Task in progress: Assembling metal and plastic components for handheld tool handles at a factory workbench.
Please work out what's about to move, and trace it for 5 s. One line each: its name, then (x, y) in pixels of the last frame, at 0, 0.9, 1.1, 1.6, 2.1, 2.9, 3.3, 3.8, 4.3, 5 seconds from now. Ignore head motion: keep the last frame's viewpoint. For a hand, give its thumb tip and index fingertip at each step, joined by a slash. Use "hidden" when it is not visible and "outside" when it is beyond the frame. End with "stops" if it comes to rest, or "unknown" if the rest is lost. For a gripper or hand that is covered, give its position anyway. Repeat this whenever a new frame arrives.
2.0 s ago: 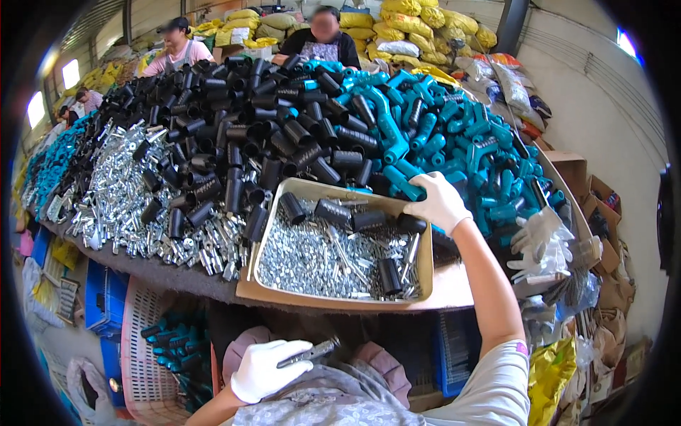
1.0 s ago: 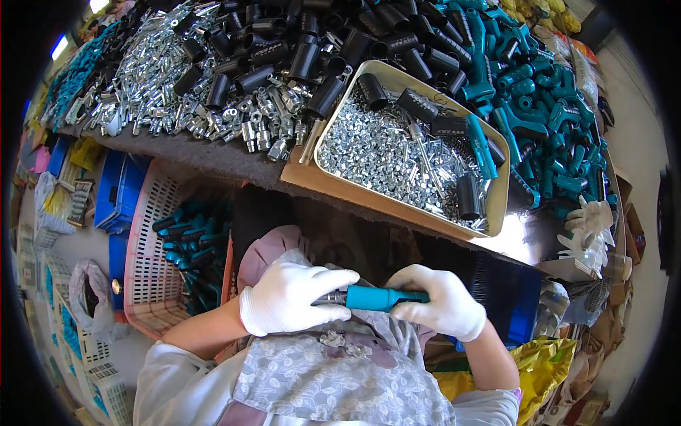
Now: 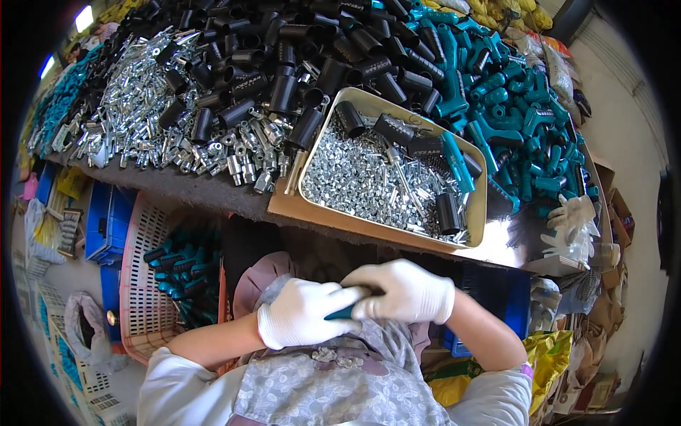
metal core with rod: hidden (362, 293) hidden hidden hidden hidden hidden (359, 306) (360, 319) (364, 317)
teal slotted tube housing: (345, 310) (354, 296) (347, 296) (345, 302) (342, 303) (355, 315) (354, 310) (355, 306) (354, 319) (358, 318)
small metal pin: hidden (366, 278) (364, 288) hidden hidden hidden hidden (415, 276) hidden hidden
left hand: (356, 326)/(364, 294) (344, 311)/(350, 282) (348, 309)/(353, 279) (345, 318)/(353, 286) (341, 315)/(351, 283) (348, 328)/(353, 301) (347, 329)/(352, 297) (338, 328)/(348, 294) (337, 340)/(348, 302) (340, 337)/(353, 301)
right hand: (358, 314)/(348, 287) (376, 276)/(374, 270) (369, 290)/(371, 281) (372, 306)/(374, 296) (372, 308)/(373, 295) (374, 317)/(385, 307) (372, 325)/(384, 317) (414, 281)/(413, 278) (379, 314)/(348, 304) (363, 316)/(340, 303)

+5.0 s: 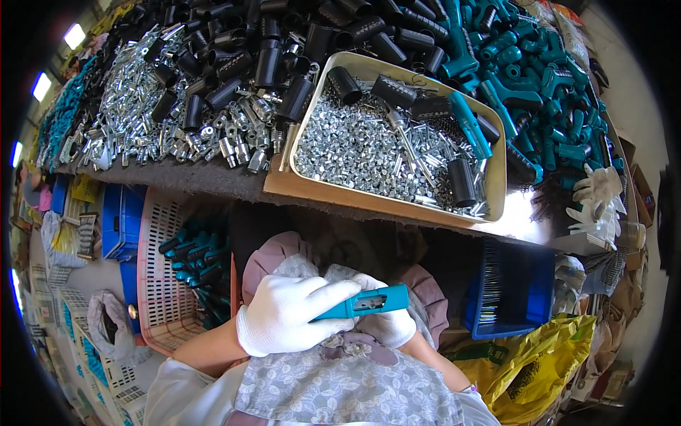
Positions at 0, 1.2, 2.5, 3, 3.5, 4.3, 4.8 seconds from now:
metal core with rod: (368, 302) (352, 305) (359, 300) (364, 299) stops
left hand: (342, 324)/(354, 285) (327, 318)/(342, 292) (338, 320)/(349, 287) (343, 319)/(356, 286) stops
right hand: (369, 300)/(347, 285) (398, 292)/(388, 298) (364, 295)/(349, 293) (363, 290)/(347, 290) (360, 293)/(346, 293) (365, 289)/(347, 292) (368, 291)/(349, 295)

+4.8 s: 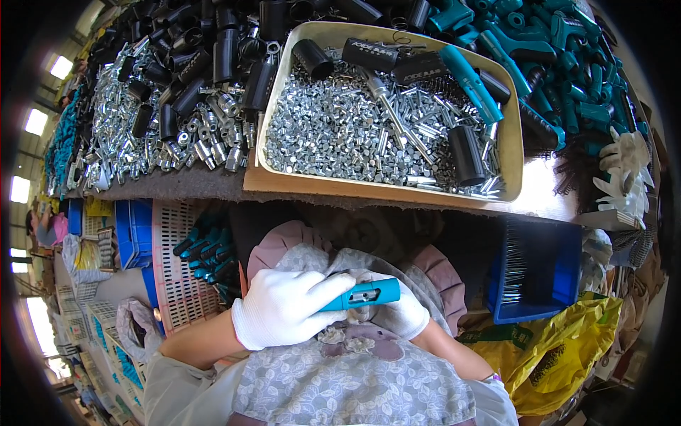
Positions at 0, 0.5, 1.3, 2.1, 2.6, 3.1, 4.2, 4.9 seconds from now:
metal core with rod: (362, 296) (361, 303) hidden (298, 250) (308, 241) (291, 247) (405, 116) (405, 116)
teal slotted tube housing: (356, 296) (355, 301) (348, 298) (328, 208) (328, 199) (317, 204) (311, 289) (323, 306)
second metal core with rod: (390, 111) (390, 111) (390, 111) (386, 80) (319, 180) (420, 108) (261, 292) (290, 270)
left hand: (338, 317)/(350, 280) (338, 320)/(349, 285) (324, 309)/(342, 286) (321, 263)/(315, 231) (314, 259)/(304, 202) (305, 260)/(292, 205) (281, 317)/(289, 271) (313, 326)/(321, 285)
right hand: (369, 285)/(351, 288) (369, 293)/(352, 292) (373, 309)/(354, 282) (413, 87)/(402, 66) (384, 225)/(371, 183) (454, 170)/(447, 131) (324, 316)/(328, 277) (329, 315)/(337, 283)

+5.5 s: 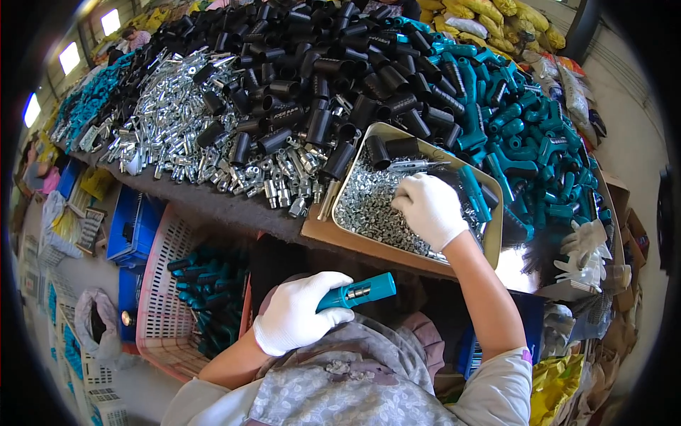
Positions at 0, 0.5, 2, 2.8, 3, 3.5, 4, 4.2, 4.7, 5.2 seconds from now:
teal slotted tube housing: (356, 293) (366, 308) (358, 312) (356, 289) (361, 272) (373, 266) (383, 287) (370, 282) (386, 289) (383, 292)
second metal core with rod: (358, 292) (367, 310) hidden (361, 289) (359, 270) (369, 268) (351, 335) (342, 334) (349, 336) (346, 338)
black plastic sleeve: (470, 242) (470, 242) (470, 242) (470, 242) (470, 242) (470, 242) (470, 242) (460, 238) (447, 267) (446, 275)
left hand: (349, 316)/(346, 281) (346, 321)/(361, 281) (348, 323)/(369, 273) (346, 311)/(348, 281) (352, 289)/(351, 267) (359, 295)/(360, 264) (370, 307)/(374, 285) (355, 288)/(369, 285) (376, 299)/(383, 286) (372, 303)/(379, 288)
right hand: (398, 201)/(404, 199) (373, 281)/(381, 273) (365, 326)/(364, 297) (403, 215)/(407, 213) (410, 211)/(411, 204) (365, 285)/(377, 285) (368, 298)/(381, 278) (448, 248)/(462, 234) (474, 265)/(442, 246) (465, 266)/(427, 256)

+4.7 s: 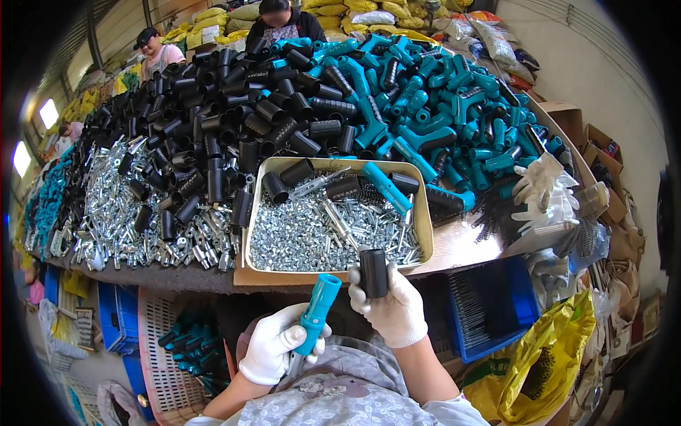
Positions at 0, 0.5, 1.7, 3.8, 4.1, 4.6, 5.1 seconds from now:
teal slotted tube housing: (316, 313) (314, 317) (325, 319) (307, 327) (302, 318) (300, 345) (305, 340)
black plastic sleeve: (373, 273) (379, 280) (322, 321) (313, 324) (308, 315) (306, 343) (308, 339)
teal pistol grip handle: (449, 199) (449, 199) (449, 199) (409, 255) (397, 262) (362, 334) (370, 344)
left hand: (301, 327)/(319, 309) (298, 331)/(317, 313) (330, 341)/(319, 308) (316, 349)/(308, 303) (310, 346)/(302, 303) (302, 362)/(302, 328) (293, 359)/(295, 324)
right hand: (399, 262)/(363, 253) (398, 263)/(351, 268) (378, 194)/(380, 191) (434, 251)/(399, 241) (420, 265)/(383, 251) (355, 346)/(334, 323) (345, 324)/(327, 316)

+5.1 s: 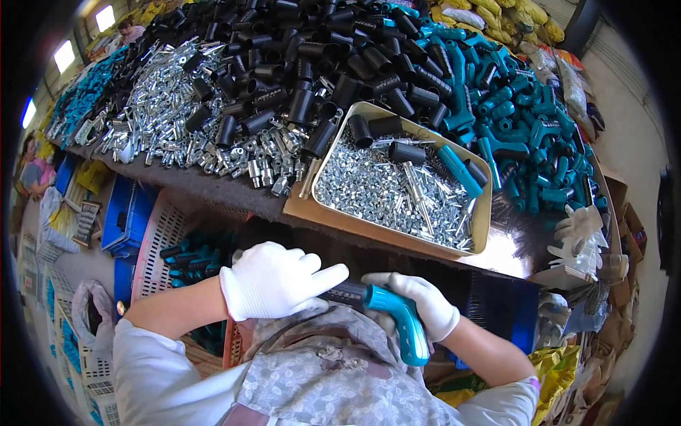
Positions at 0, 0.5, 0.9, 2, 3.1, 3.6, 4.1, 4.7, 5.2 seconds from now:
teal slotted tube housing: (340, 293) (309, 290) (294, 297) (322, 283) (360, 302) (371, 305) (375, 316) (373, 321) (382, 320)
second metal core with rod: hidden hidden hidden (293, 255) (331, 285) (343, 293) (354, 313) (353, 321) (360, 321)
black plastic sleeve: (346, 293) (318, 290) (300, 297) (344, 306) hidden hidden hidden hidden hidden
teal pistol grip handle: (402, 316) (363, 285) (347, 302) (366, 333) (439, 312) (427, 305) hidden hidden hidden
metal nozzle fitting: hidden hidden hidden (177, 128) (296, 270) (308, 277) (331, 303) (329, 306) (326, 310)
left hand: (321, 310)/(335, 273) (308, 307)/(303, 292) (305, 300)/(303, 282) (182, 152)/(174, 140) (310, 278)/(303, 271) (312, 290)/(321, 270) (312, 320)/(340, 310) (319, 331)/(339, 321) (313, 329)/(345, 324)
right hand: (393, 288)/(371, 275) (411, 300)/(393, 288) (406, 285)/(387, 273) (326, 305)/(326, 292) (344, 308)/(344, 277) (349, 311)/(349, 287) (356, 325)/(346, 306) (354, 327)/(343, 307) (367, 338)/(346, 323)

